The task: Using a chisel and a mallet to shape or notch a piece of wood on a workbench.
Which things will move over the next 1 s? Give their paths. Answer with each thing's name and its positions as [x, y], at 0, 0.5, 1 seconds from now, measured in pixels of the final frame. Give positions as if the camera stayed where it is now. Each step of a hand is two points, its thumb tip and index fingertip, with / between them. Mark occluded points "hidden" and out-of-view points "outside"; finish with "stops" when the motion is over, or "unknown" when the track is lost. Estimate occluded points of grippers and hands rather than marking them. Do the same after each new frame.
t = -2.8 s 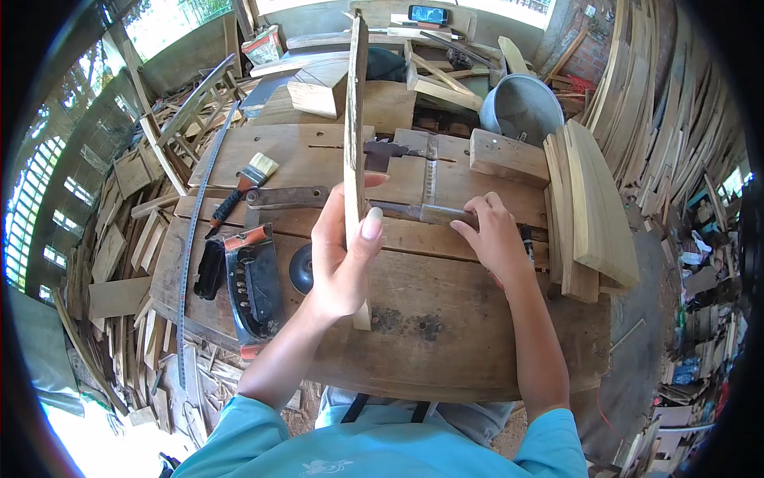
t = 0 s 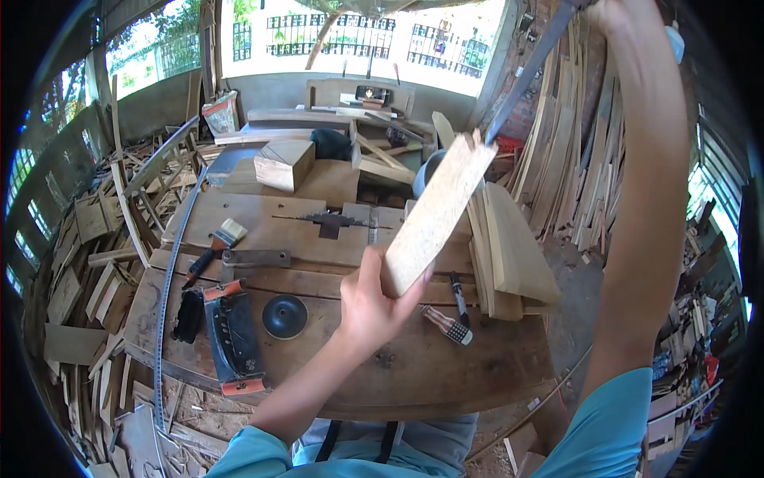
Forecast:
long thin wooden slat: [430, 225] [427, 208] [421, 239]
wooden-handled chisel: [552, 33] [561, 13] [557, 47]
left hand: [426, 276]/[391, 252] [424, 257]/[394, 245] [434, 266]/[406, 262]

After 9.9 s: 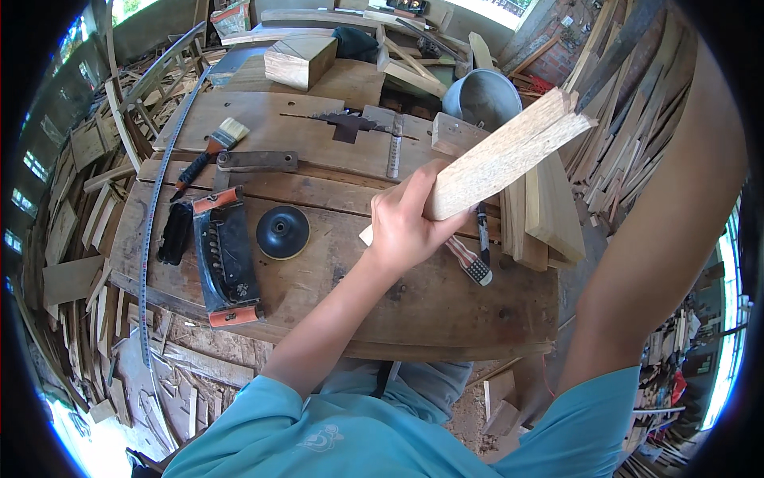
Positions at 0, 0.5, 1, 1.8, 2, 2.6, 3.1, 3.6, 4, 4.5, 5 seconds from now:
long thin wooden slat: [477, 174] [445, 175] [437, 144] [413, 238] [376, 265] [377, 262] [363, 264] stops
wooden-handled chisel: hidden hidden [646, 20] [597, 152] [530, 201] [510, 211] [515, 249] [510, 248] [503, 245] [509, 233] [517, 240]
black and orange hand sander: [224, 257] [224, 257] [224, 257] [224, 257] [224, 257] [224, 257] [224, 257] [211, 252] [187, 124] [191, 136] [201, 132]
left hand: [466, 202]/[443, 158] [446, 205]/[415, 165] [448, 179]/[415, 151] [418, 257]/[400, 220] [384, 281]/[375, 246] [380, 276]/[373, 239] [325, 246]/[309, 204] [196, 235]/[177, 210] [181, 113]/[175, 93] [192, 115]/[189, 97] [357, 258]/[369, 223]

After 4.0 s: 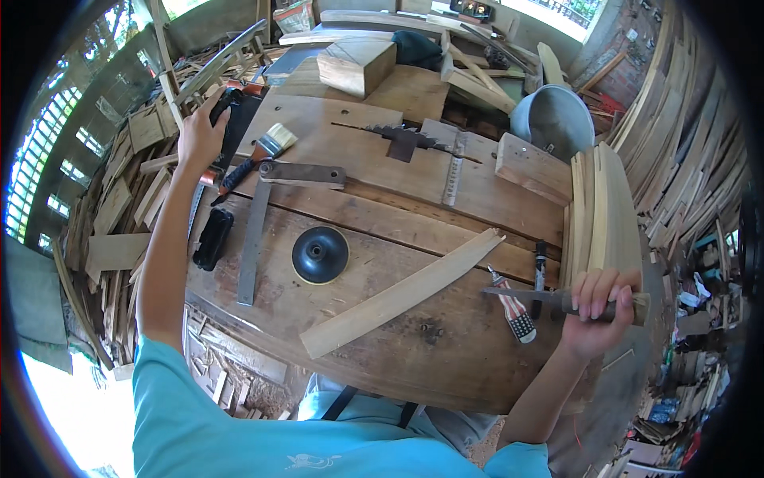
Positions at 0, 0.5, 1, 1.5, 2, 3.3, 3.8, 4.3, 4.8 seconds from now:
wooden-handled chisel: [561, 301] [570, 293] [577, 300] [570, 294] [545, 222] [510, 206] [506, 203] [508, 201] [502, 208]
left hand: [226, 111]/[220, 90] [242, 112]/[239, 94] [399, 288]/[417, 252] [391, 332]/[422, 297] [385, 331]/[407, 293] [380, 329]/[405, 292] stops
right hand: [630, 288]/[616, 298] [584, 272]/[580, 279] [600, 292]/[592, 296] [606, 283]/[596, 288] [598, 187]/[585, 212] [499, 174]/[506, 188] [501, 157]/[517, 183] [515, 147]/[522, 167] [493, 147]/[504, 173]

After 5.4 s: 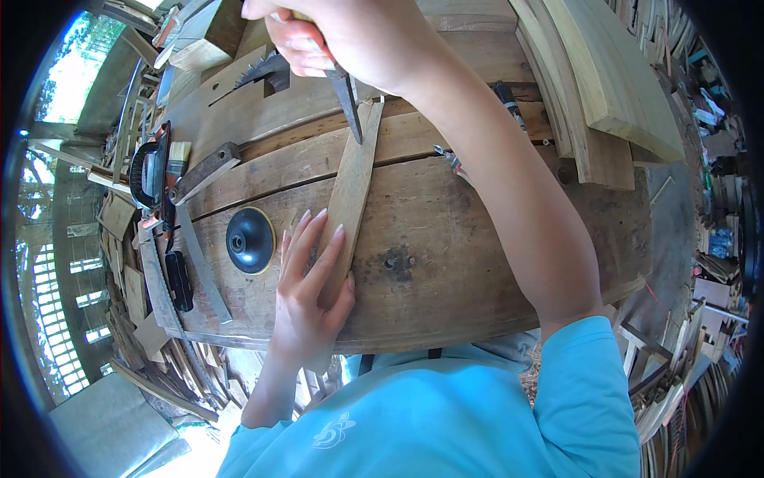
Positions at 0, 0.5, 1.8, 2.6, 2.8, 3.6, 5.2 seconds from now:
wooden-handled chisel: [334, 69] [326, 32] [319, 14] outside outside [309, 34] [300, 27]
flat rectangular wooden block: [468, 14] [468, 14] [468, 14] [472, 1] outside hidden hidden
left hand: [344, 282]/[346, 233] [313, 243]/[261, 170] outside outside outside outside outside
right hand: outside/[269, 17] [248, 24]/[275, 33] [478, 22]/outside [442, 15]/outside outside unknown

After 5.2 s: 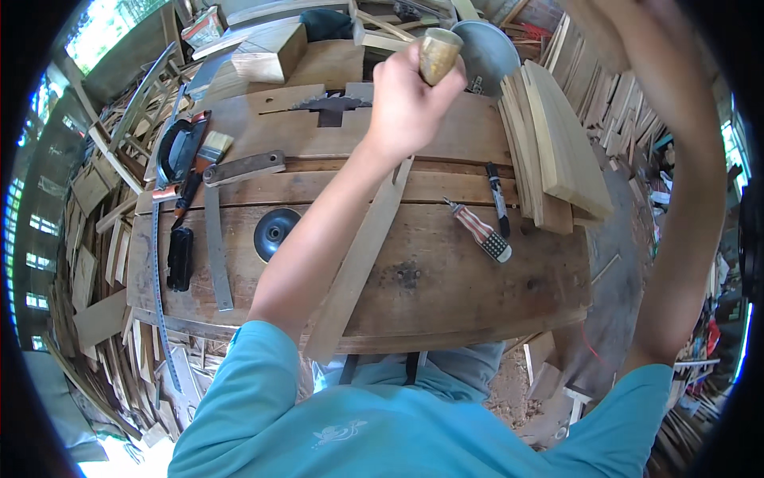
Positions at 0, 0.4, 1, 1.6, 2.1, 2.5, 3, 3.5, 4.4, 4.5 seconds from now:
wooden-handled chisel: [421, 96] [412, 104] [440, 105] [436, 101] [422, 99] [426, 99] [431, 104] [442, 101] [434, 91] [430, 90]
flat rectangular wooden block: [593, 30] [420, 27] [647, 105] [615, 93] [523, 71] [550, 92] [485, 24] [486, 84] [485, 114] [479, 112]
left hand: [464, 71]/[456, 75] [486, 72]/[468, 72] [484, 77]/[466, 85] [476, 67]/[454, 82] [456, 60]/[445, 74] [464, 63]/[447, 77] [467, 75]/[448, 86] [477, 71]/[456, 84] [470, 67]/[455, 72] [467, 65]/[453, 72]
right hand: outside [534, 58]/[516, 9] outside outside [483, 6]/outside [499, 28]/outside [489, 23]/outside outside [468, 129]/[491, 112] [467, 126]/[488, 107]

